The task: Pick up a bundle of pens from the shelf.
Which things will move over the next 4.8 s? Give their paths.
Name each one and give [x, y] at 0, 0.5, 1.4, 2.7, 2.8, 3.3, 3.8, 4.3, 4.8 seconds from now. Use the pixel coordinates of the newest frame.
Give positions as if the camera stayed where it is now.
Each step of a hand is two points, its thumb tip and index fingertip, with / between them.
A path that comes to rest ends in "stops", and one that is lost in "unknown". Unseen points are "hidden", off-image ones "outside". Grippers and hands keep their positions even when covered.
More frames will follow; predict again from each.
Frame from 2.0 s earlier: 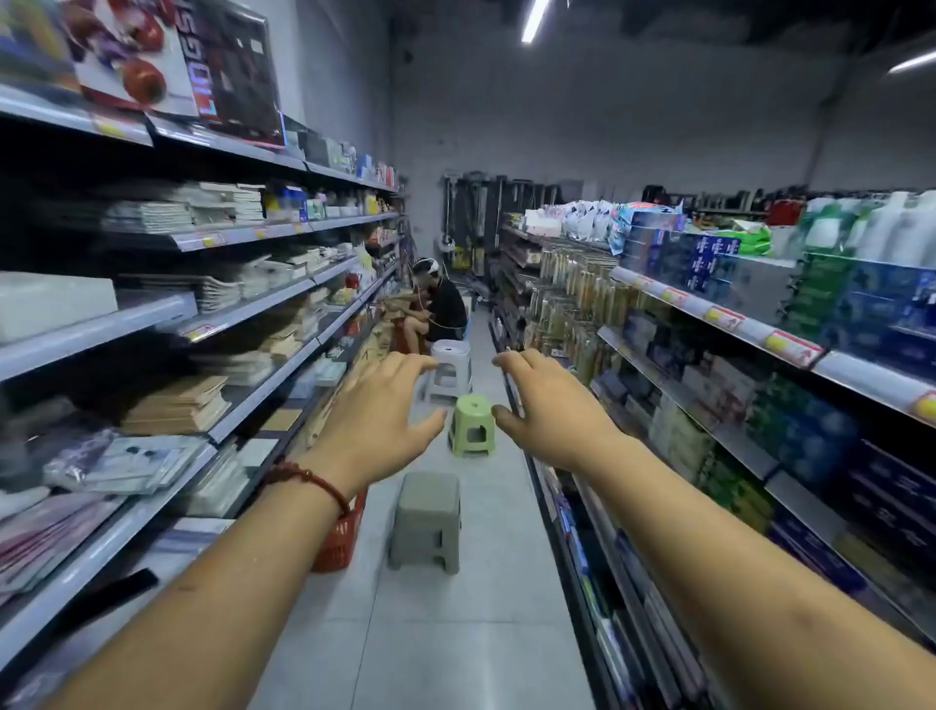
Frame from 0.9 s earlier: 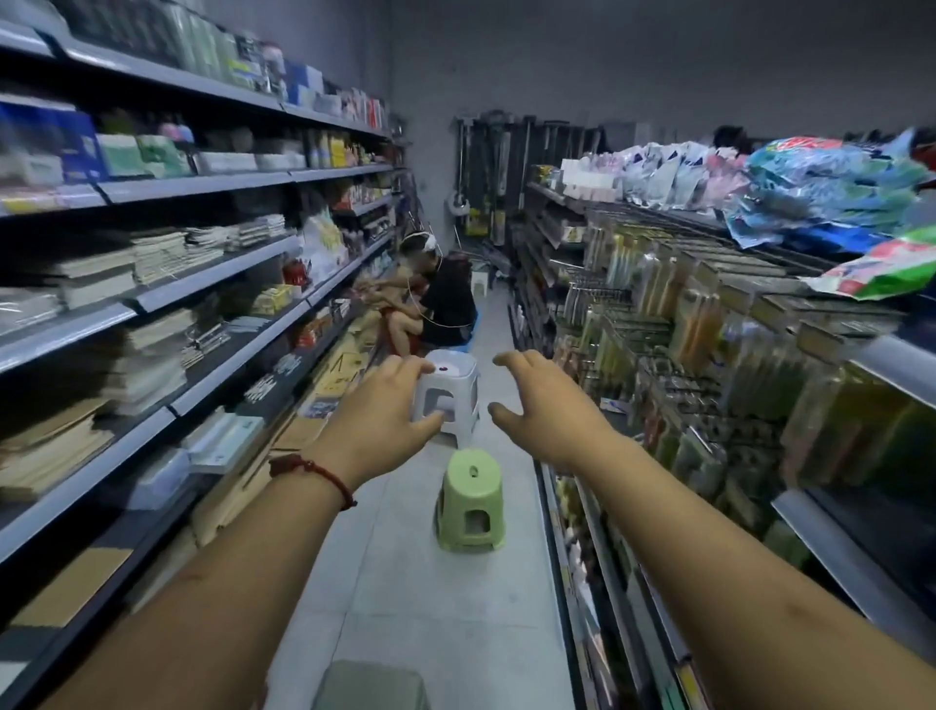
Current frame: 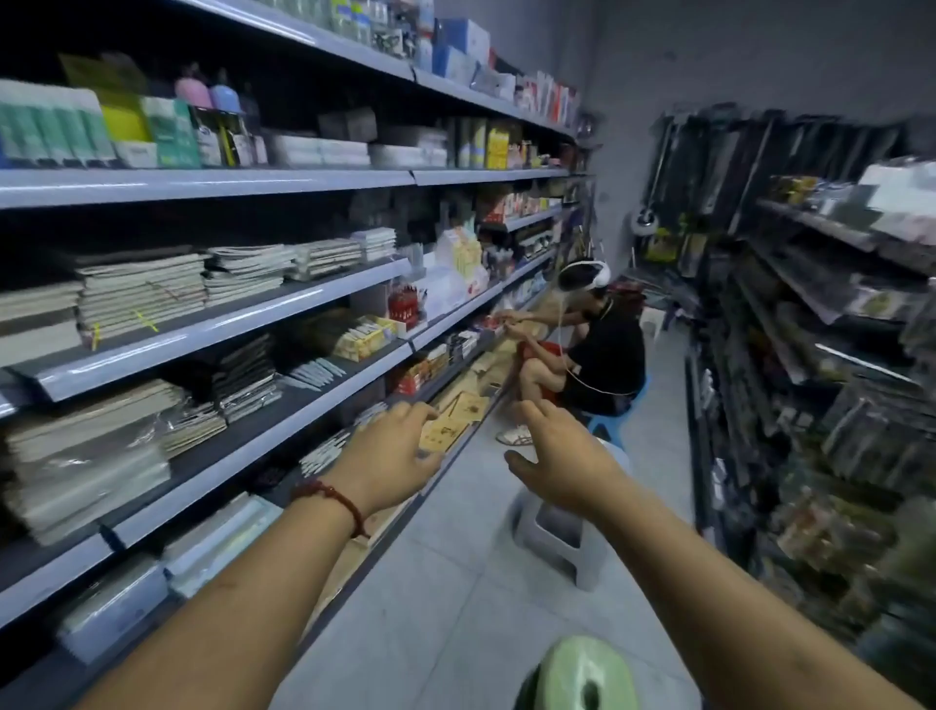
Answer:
left hand: [444, 450]/[436, 416] [372, 403]/[360, 391] [386, 381]/[371, 381] [394, 428]/[377, 425] [389, 425]/[372, 425] [394, 429]/[375, 424] [399, 433]/[381, 427] [383, 415]/[375, 422] [376, 407]/[374, 410]
right hand: [504, 449]/[509, 406] [415, 385]/[415, 364] [410, 365]/[401, 359] [384, 420]/[370, 407] [382, 420]/[368, 407] [380, 422]/[366, 411] [377, 425]/[364, 417] [376, 418]/[368, 415] [384, 422]/[368, 420]

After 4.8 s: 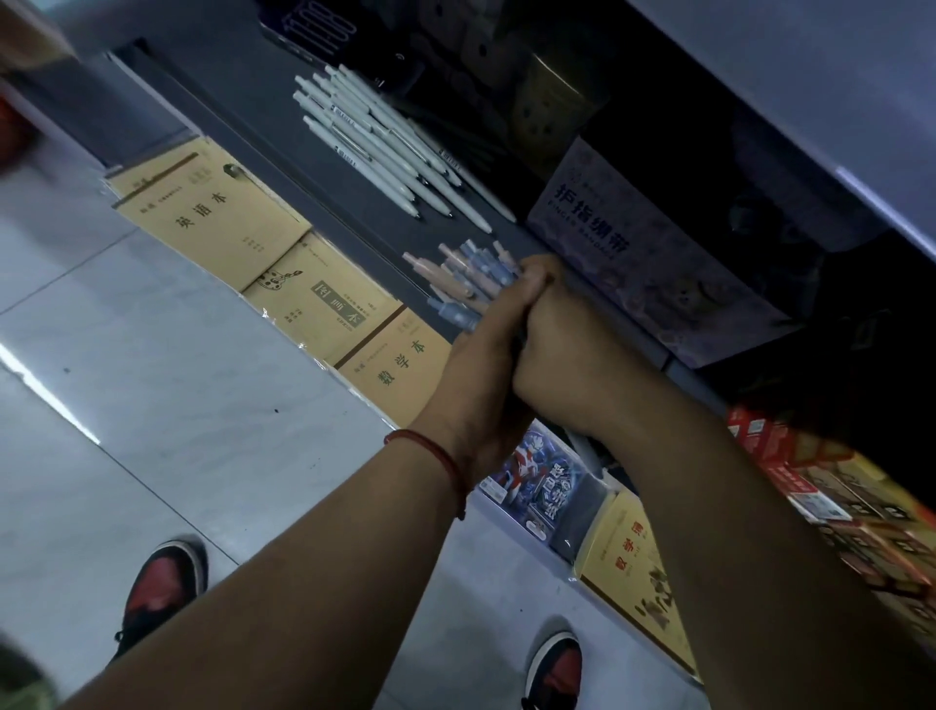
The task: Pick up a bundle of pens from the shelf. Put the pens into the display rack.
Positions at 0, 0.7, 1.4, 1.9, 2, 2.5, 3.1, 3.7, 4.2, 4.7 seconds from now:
bundle of blue and pink pens: [490, 300] [594, 573] hidden hidden hidden hidden hidden hidden hidden hidden
left hand: [549, 283]/[563, 295] [616, 435]/[665, 448] unknown
right hand: [498, 337]/[510, 273] [569, 545]/[607, 424] unknown

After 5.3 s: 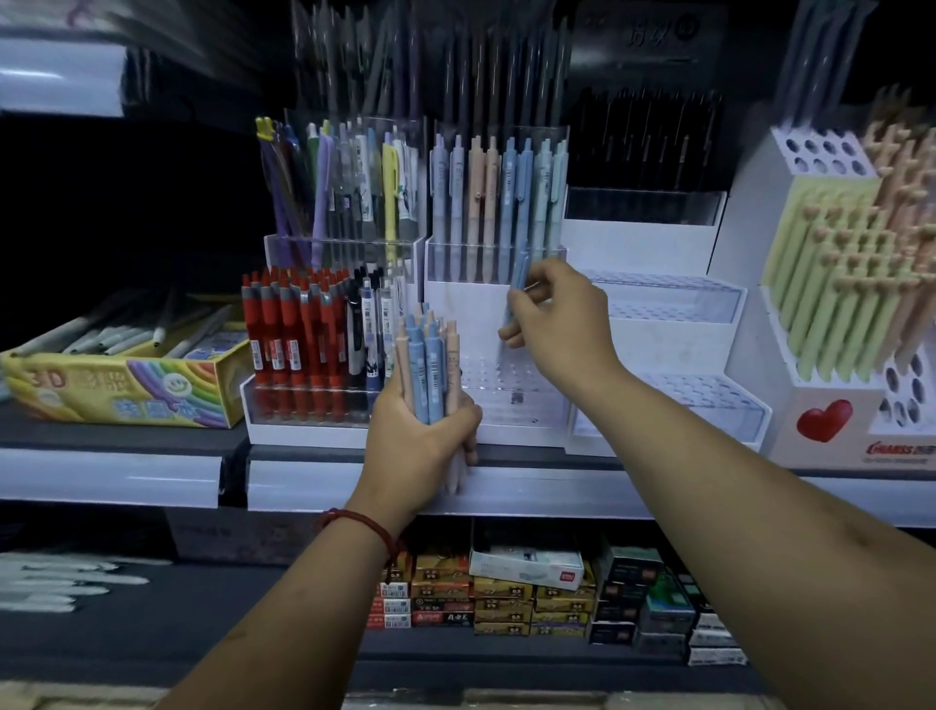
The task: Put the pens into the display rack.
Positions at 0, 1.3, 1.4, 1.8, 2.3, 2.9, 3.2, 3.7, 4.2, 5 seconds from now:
light blue pen: [513, 305] hidden hidden hidden [502, 338] stops
light blue pen: hidden [426, 374] [424, 376] [430, 378] [505, 247] [522, 307] [514, 329] [513, 323] [511, 312] [511, 312]
pale pink pen: hidden hidden hidden hidden hidden hidden hidden hidden [448, 393] [459, 356]
left hand: [473, 406]/[456, 388] [484, 406]/[457, 391] [480, 407]/[458, 386] [471, 411]/[454, 391] [467, 410]/[452, 397] [468, 411]/[456, 399] [466, 414]/[454, 401] [477, 402]/[453, 389] [474, 409]/[460, 386] [486, 389]/[461, 390]
right hand: [522, 289]/[522, 289] [414, 342]/[436, 348] [421, 330]/[437, 348] [442, 314]/[447, 333] [545, 155]/[540, 172] [546, 261]/[542, 280] [530, 281]/[542, 297] [447, 335]/[466, 358] [455, 367]/[447, 362] [465, 301]/[457, 302]

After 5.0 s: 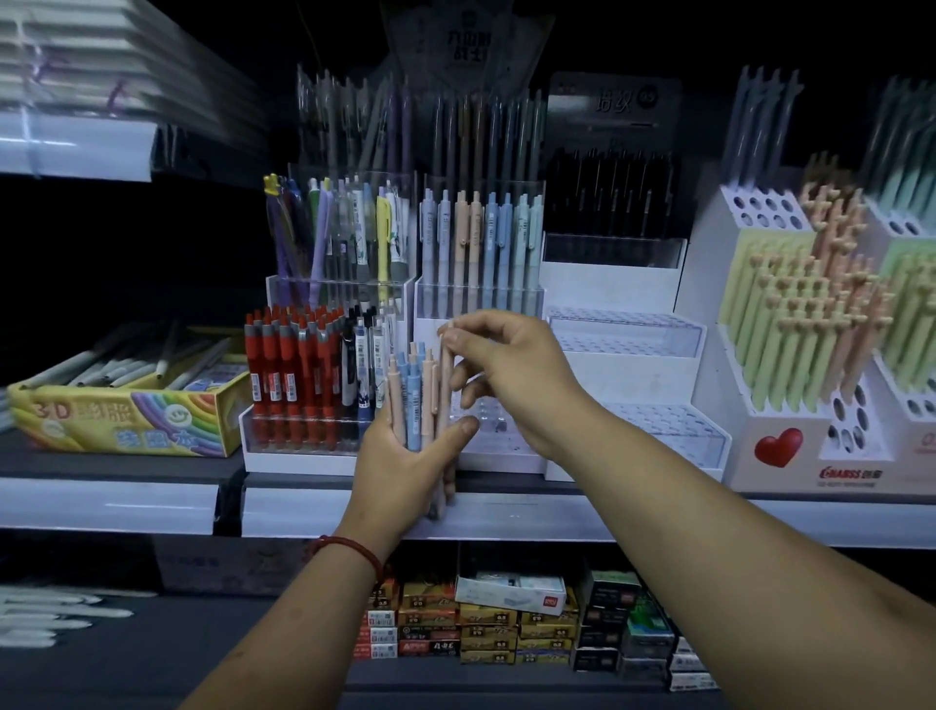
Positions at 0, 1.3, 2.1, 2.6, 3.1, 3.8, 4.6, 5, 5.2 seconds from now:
pale pink pen: [445, 388] [464, 347] hidden hidden [467, 363] stops
pale pink pen: hidden hidden [424, 411] [422, 410] [465, 286] [455, 340] [455, 360] stops
left hand: [470, 418]/[447, 419] [449, 429]/[438, 421] [452, 430]/[436, 427] [460, 431]/[438, 417] [455, 417]/[436, 413] stops
right hand: [450, 339]/[443, 340] [475, 312]/[474, 321] [445, 334]/[455, 337] [435, 363]/[444, 361] [514, 238]/[509, 240] [472, 288]/[472, 287] [475, 321]/[469, 330] [453, 320]/[463, 313] [433, 289]/[439, 325]

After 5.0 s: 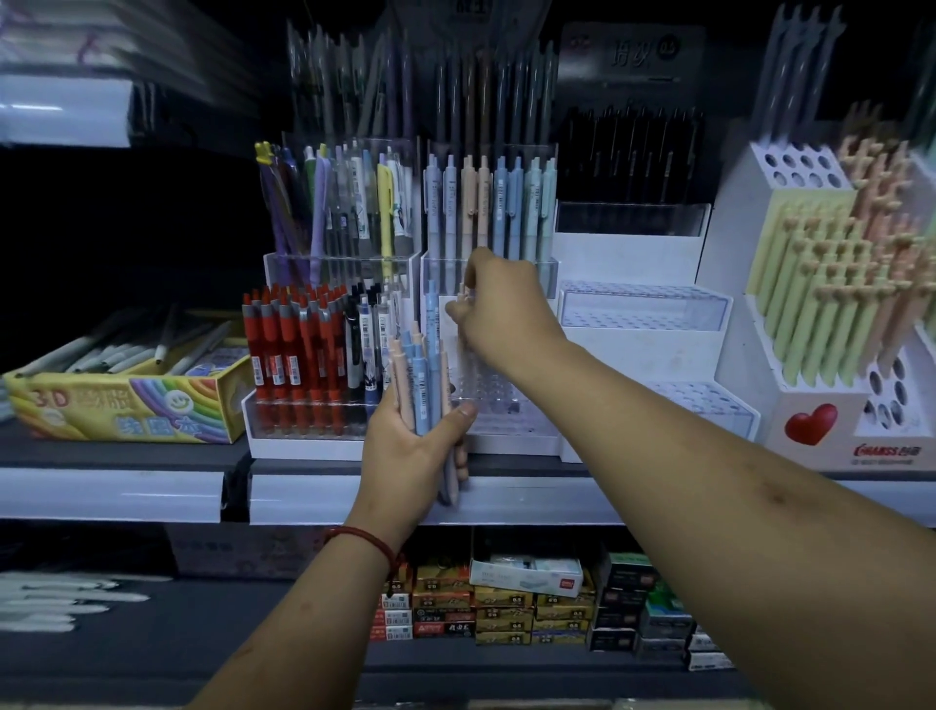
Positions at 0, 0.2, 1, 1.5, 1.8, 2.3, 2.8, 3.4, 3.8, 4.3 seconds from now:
light blue pen: [433, 344] [433, 342] [532, 300] [519, 316] [514, 348] hidden hidden hidden hidden hidden
light blue pen: hidden hidden hidden hidden hidden hidden [429, 385] [502, 304] [497, 329] [492, 354]
right hand: [462, 296]/[473, 289] [441, 262]/[448, 301] [547, 247]/[542, 249] [537, 270]/[532, 279] [521, 312]/[523, 317] [456, 326]/[461, 327] [430, 339]/[443, 342] [520, 235]/[526, 245] [496, 285]/[507, 290] [484, 290]/[506, 288]

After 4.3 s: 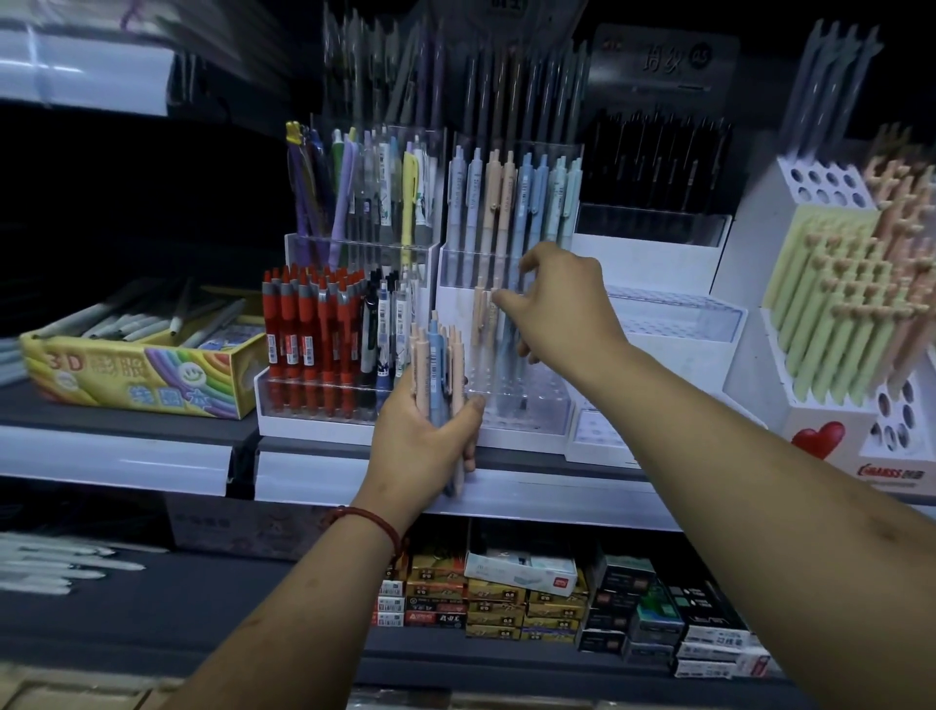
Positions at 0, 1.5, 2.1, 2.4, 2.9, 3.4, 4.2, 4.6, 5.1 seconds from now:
light blue pen: hidden [540, 309] [526, 346] [521, 357] [521, 357] [521, 357] hidden hidden hidden
pale pink pen: hidden hidden hidden hidden [452, 381] [503, 251] [478, 337] hidden hidden
left hand: [478, 393]/[459, 384] [472, 385]/[459, 385] [472, 385]/[458, 384] [473, 384]/[459, 383] [465, 392]/[458, 374] [468, 378]/[456, 388] stops
right hand: [502, 285]/[523, 285] [555, 242]/[556, 260] [532, 291]/[544, 309] [529, 285]/[544, 274] [458, 383]/[468, 392] [530, 227]/[533, 251] [489, 328]/[499, 323] [458, 332]/[465, 348] [453, 357]/[466, 365]

